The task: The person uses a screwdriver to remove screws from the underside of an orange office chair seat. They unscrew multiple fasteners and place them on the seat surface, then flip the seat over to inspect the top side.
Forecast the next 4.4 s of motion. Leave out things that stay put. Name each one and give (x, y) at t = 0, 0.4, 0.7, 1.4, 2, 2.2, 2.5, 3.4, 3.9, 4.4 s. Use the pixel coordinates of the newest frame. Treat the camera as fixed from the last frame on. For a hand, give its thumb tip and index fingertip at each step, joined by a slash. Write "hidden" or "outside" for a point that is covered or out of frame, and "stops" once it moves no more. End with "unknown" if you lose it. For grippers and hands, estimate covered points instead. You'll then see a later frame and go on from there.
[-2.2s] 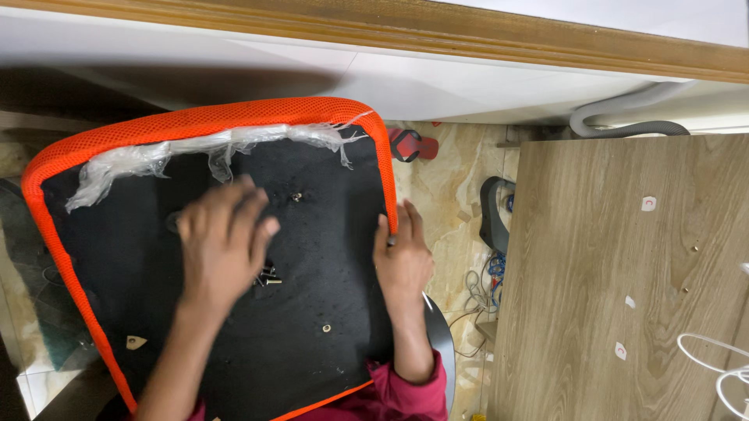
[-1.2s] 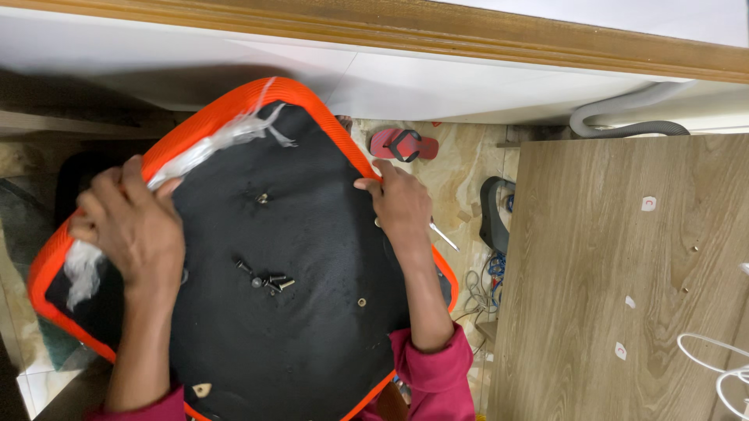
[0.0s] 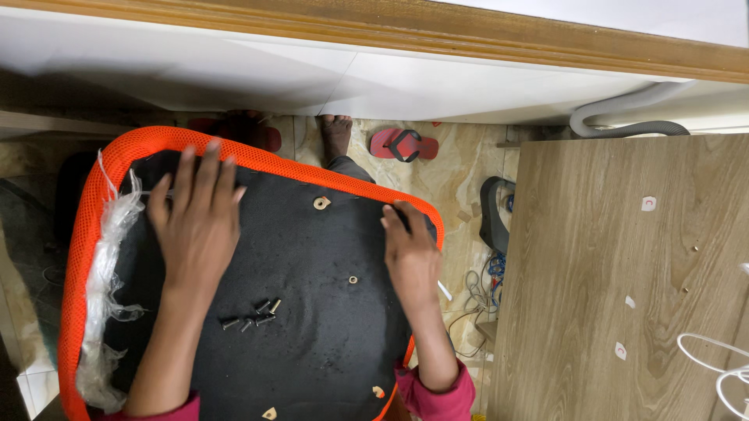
orange chair seat with black underside: (240, 292) (251, 306) (252, 321) (247, 326) (244, 318) stops
red and black screwdriver: (421, 264) (418, 245) (402, 269) (363, 308) (336, 335) (336, 328) (338, 319) (322, 344) (311, 362) (311, 362)
left hand: (239, 194)/(225, 165) (221, 179)/(219, 162) (196, 217)/(196, 198) (196, 247)/(187, 222) (231, 282)/(241, 262) (234, 284)/(244, 264) (240, 288)/(249, 269) (242, 286)/(254, 269) (241, 283)/(252, 268) (273, 327)/(258, 281)
right hand: (384, 218)/(388, 207) (377, 205)/(382, 195) (370, 226)/(365, 210) (291, 302)/(294, 287) (235, 379)/(224, 358) (236, 357)/(236, 350) (251, 356)/(252, 343) (269, 346)/(266, 335) (264, 316)/(264, 304) (266, 304)/(268, 294)

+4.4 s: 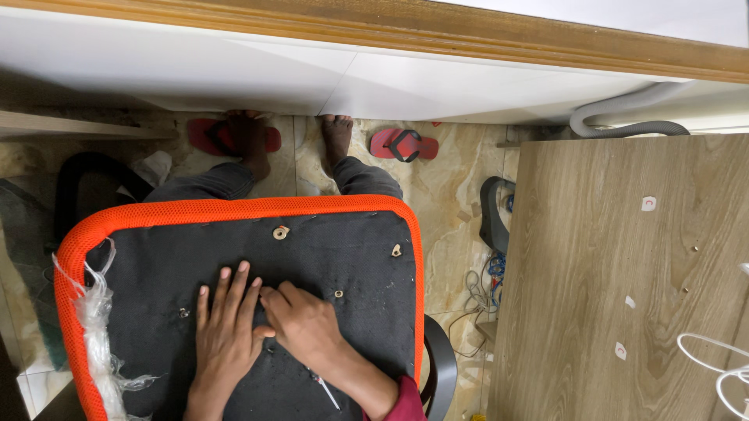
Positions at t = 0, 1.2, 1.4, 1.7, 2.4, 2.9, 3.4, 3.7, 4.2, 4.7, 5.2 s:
left hand: (273, 327)/(258, 280) (284, 259)/(273, 233) (285, 260)/(275, 238) (284, 261)/(273, 241) (285, 260)/(275, 237) (289, 257)/(286, 229) (287, 259)/(283, 236) (285, 257)/(276, 233) stops
right hand: (266, 304)/(268, 294) (287, 241)/(282, 226) (286, 246)/(278, 224) (284, 244)/(278, 222) (291, 237)/(298, 226) (294, 238)/(297, 224) (294, 238)/(292, 222) (295, 251)/(285, 228) (285, 240)/(284, 225) (285, 239)/(286, 221) (279, 240)/(291, 222)

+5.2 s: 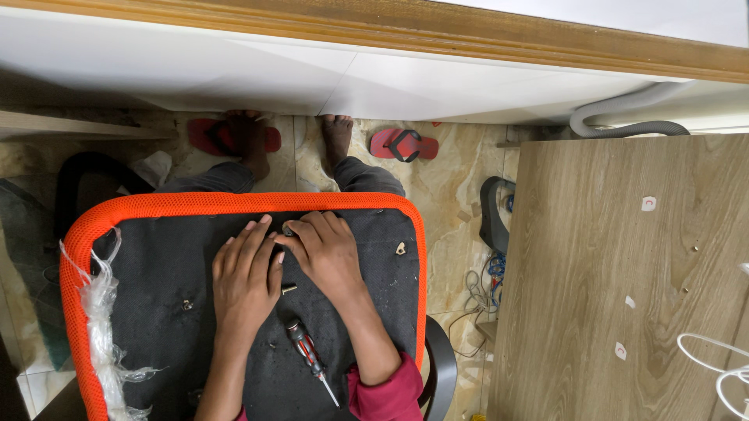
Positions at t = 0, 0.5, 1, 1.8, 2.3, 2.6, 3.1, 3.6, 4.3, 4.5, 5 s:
left hand: (279, 255)/(272, 236) (279, 256)/(273, 238) (280, 255)/(273, 238) (282, 256)/(279, 238) (282, 251)/(285, 230) (284, 248)/(282, 230) (280, 255)/(285, 232) (283, 250)/(281, 233) (275, 242)/(278, 226) stops
right hand: (278, 238)/(290, 220) (279, 241)/(288, 221) (282, 243)/(286, 221) (290, 250)/(296, 223) (286, 249)/(294, 222) (306, 249)/(286, 232) (284, 248)/(293, 228) (297, 243)/(290, 229) (302, 244)/(293, 225) (298, 234)/(297, 224) (302, 243)/(297, 213)

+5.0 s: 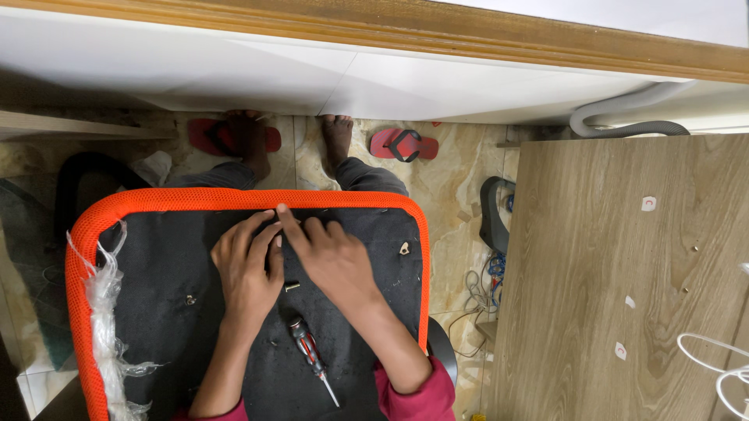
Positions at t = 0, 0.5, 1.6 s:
red and black screwdriver: (312, 358) hidden (326, 287)
left hand: (277, 241)/(278, 224) (302, 236)/(289, 224) (297, 235)/(292, 223)
right hand: (303, 242)/(297, 212) (284, 364)/(295, 306) (308, 308)/(345, 314)

